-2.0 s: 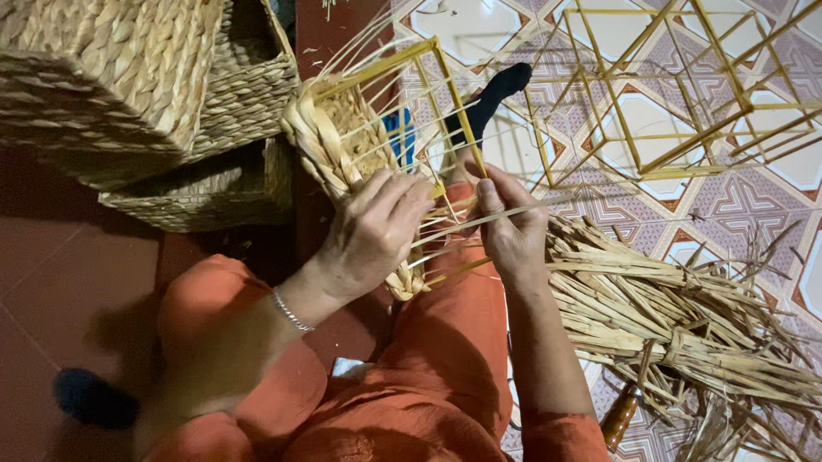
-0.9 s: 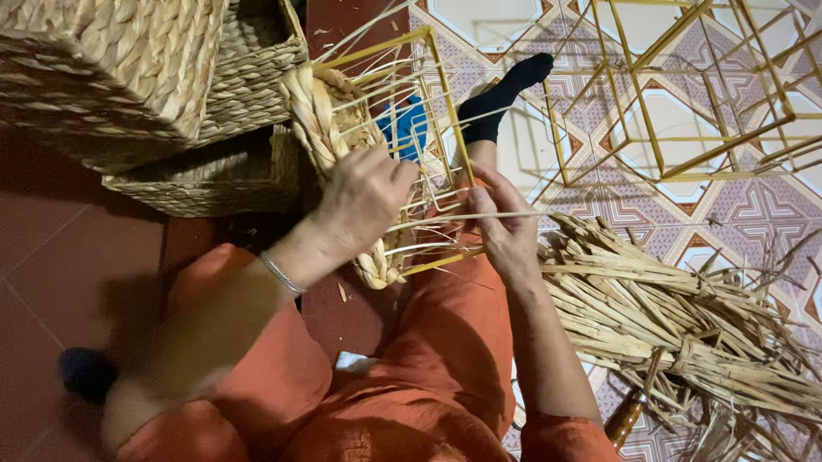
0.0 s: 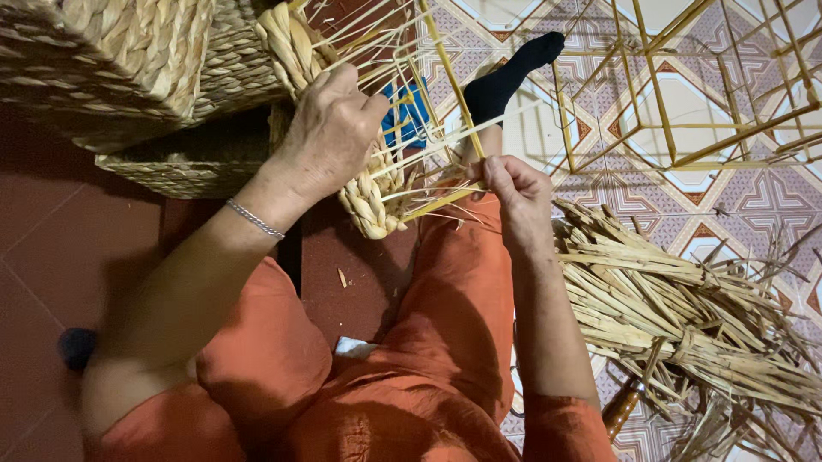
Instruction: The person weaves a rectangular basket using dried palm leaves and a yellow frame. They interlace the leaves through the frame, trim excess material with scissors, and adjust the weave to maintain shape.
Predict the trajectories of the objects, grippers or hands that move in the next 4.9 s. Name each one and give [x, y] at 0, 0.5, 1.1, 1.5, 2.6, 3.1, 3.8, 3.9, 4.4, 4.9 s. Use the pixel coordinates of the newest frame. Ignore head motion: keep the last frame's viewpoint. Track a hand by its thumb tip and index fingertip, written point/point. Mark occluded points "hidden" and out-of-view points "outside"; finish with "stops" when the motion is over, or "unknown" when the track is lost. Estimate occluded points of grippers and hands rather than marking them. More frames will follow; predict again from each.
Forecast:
partly woven basket with yellow frame: [370, 109] [347, 109] [331, 101] [349, 99] [387, 87] [372, 131] [389, 136] [393, 140] [428, 139] [431, 151]
left hand: [371, 110]/[372, 114] [406, 202]/[406, 188] [426, 191]/[416, 195] [442, 196]/[434, 199] [456, 212]/[446, 174] [287, 83]/[267, 54] [274, 100]/[275, 82] [275, 107]/[283, 91] [320, 130]/[339, 145] [316, 134]/[334, 126]
right hand: [493, 162]/[477, 172] [489, 151]/[462, 146] [453, 177]/[446, 165] [453, 192]/[461, 185] [497, 152]/[496, 120] [500, 139]/[488, 122] [472, 215]/[470, 199] [479, 209]/[478, 190] [532, 148]/[525, 131] [542, 131]/[536, 116]

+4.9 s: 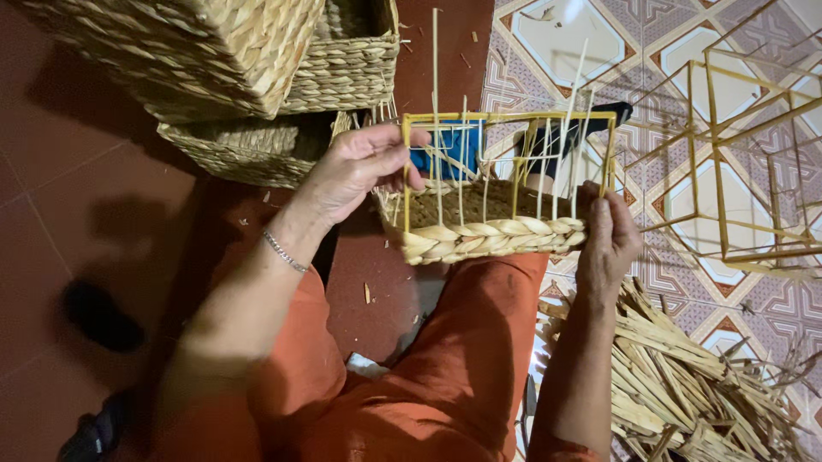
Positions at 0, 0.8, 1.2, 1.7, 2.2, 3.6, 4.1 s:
partly woven basket with yellow frame: [498, 193] [517, 186] [515, 186] [522, 183] [524, 201] [511, 218] [507, 215]
left hand: [406, 153]/[423, 149] [436, 147]/[457, 153] [452, 145]/[445, 164] [393, 99]/[408, 100] [462, 167]/[466, 160] [464, 163]/[457, 180] [450, 161]/[441, 182]
right hand: [603, 200]/[598, 185] [439, 219]/[447, 217] [437, 217]/[449, 216] [528, 196]/[528, 216] [604, 234]/[595, 258] [578, 254]/[568, 283] [566, 240]/[562, 274]

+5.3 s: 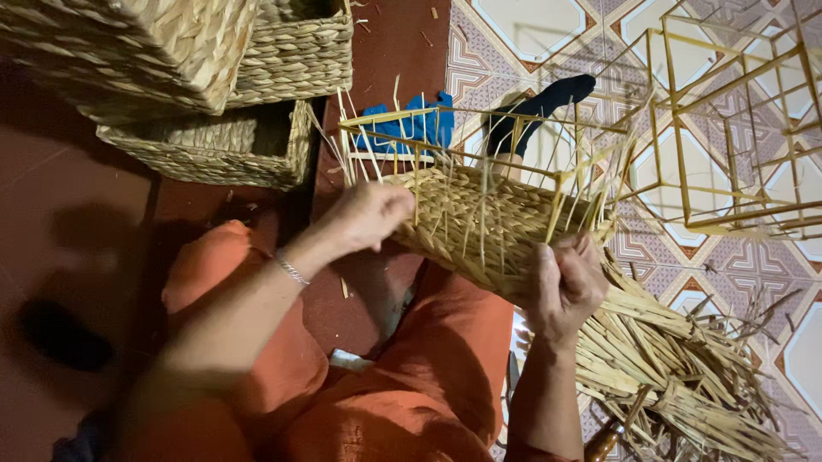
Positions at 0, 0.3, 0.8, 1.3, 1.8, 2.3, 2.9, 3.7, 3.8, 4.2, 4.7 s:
partly woven basket with yellow frame: [478, 199] [487, 194] [489, 169] [430, 196] [455, 186] [475, 178] [489, 200] [479, 192] [482, 192] [479, 190] [484, 198]
left hand: [403, 204]/[402, 216] [401, 151]/[396, 145] [438, 154]/[441, 169] [460, 166]/[459, 180] [406, 163]/[407, 161] [452, 204]/[450, 201] [478, 219]/[470, 214] [484, 219]/[480, 220] [485, 216]/[484, 217] [493, 188]/[501, 172] [435, 186]/[442, 195]
right hand: [545, 245]/[544, 270] [558, 242]/[561, 262] [570, 209]/[565, 198] [455, 197]/[460, 184] [528, 151]/[534, 137] [592, 171]/[602, 152] [528, 236]/[534, 244] [536, 230]/[529, 238] [535, 231]/[529, 241] [538, 217]/[529, 225] [563, 215]/[556, 232]

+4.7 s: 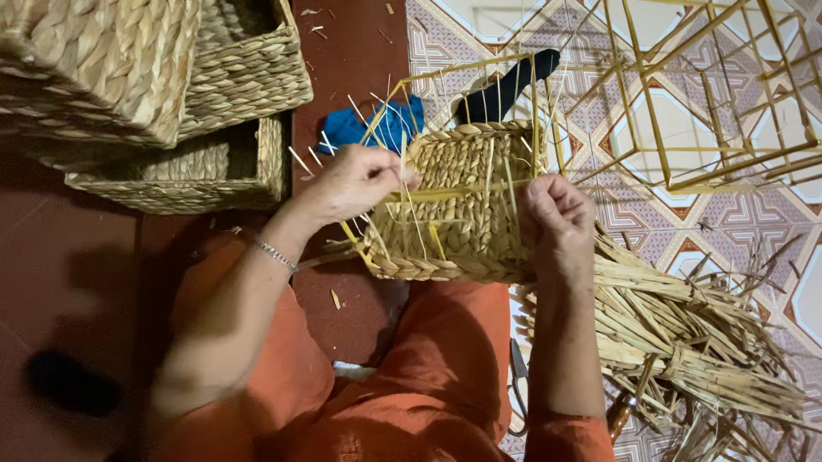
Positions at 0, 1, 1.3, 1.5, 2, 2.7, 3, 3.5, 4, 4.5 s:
partly woven basket with yellow frame: [456, 180] [452, 174] [457, 177] [456, 176] [453, 176] [456, 173] [457, 173] [460, 170] [468, 170] [462, 154]
left hand: [405, 174]/[414, 182] [449, 189]/[448, 204] [415, 160]/[430, 137] [408, 185]/[412, 195] [408, 200]/[414, 206] [386, 155]/[390, 183] [388, 204]/[392, 207] [408, 163]/[407, 166] [396, 140]/[394, 142] [377, 135]/[379, 105]
right hand: [537, 184]/[533, 203] [537, 190]/[537, 210] [544, 187]/[545, 207] [546, 186]/[548, 205] [551, 186]/[551, 199] [556, 177]/[558, 196] [558, 175]/[561, 197] [587, 141]/[590, 170] [578, 86]/[568, 123] [559, 37]/[554, 77]

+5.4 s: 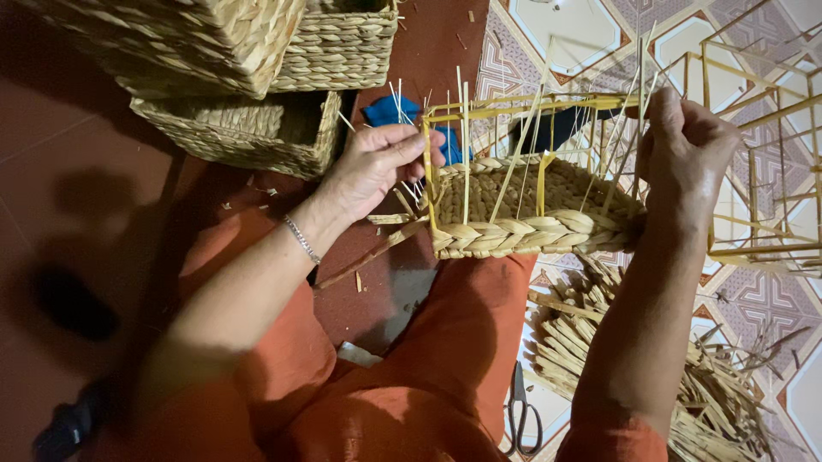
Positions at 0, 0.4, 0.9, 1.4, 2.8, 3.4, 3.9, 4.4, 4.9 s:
partly woven basket with yellow frame: [529, 173] [531, 175] [534, 177] [535, 173] [522, 178] [528, 184] [529, 179] [534, 157] [544, 143]
left hand: [420, 140]/[437, 143] [425, 142]/[423, 156] [433, 170]/[439, 185] [434, 171]/[430, 183] [403, 151]/[418, 155] [418, 142]/[422, 150] [412, 120]/[417, 136] [427, 94]/[420, 112] [434, 124]/[437, 124]
right hand: [664, 87]/[647, 131] [661, 93]/[642, 132] [664, 92]/[646, 129] [664, 83]/[645, 124] [656, 96]/[634, 126] [734, 133]/[699, 144] [626, 266]/[634, 243] [629, 218]/[663, 190] [656, 183]/[673, 154]

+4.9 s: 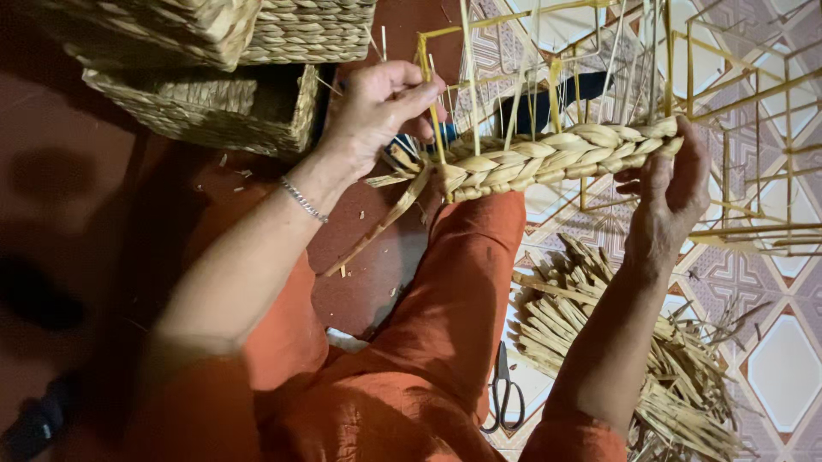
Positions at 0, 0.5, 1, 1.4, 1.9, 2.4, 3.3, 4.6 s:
partly woven basket with yellow frame: [550, 109] [571, 102] [598, 121] [575, 122] [481, 108] [446, 104] [386, 142] [419, 164]
left hand: [435, 89]/[437, 89] [471, 97]/[471, 114] [528, 130]/[526, 129] [467, 118]/[477, 111] [346, 73]/[353, 72] [303, 55]/[308, 62] [231, 88]/[238, 86] [294, 80]/[303, 86]
right hand: [663, 150]/[681, 120] [695, 132]/[702, 105] [714, 149]/[727, 118] [660, 193]/[696, 160] [548, 228]/[613, 181] [468, 223]/[509, 184] [519, 188]/[524, 170] [522, 197]/[526, 181]

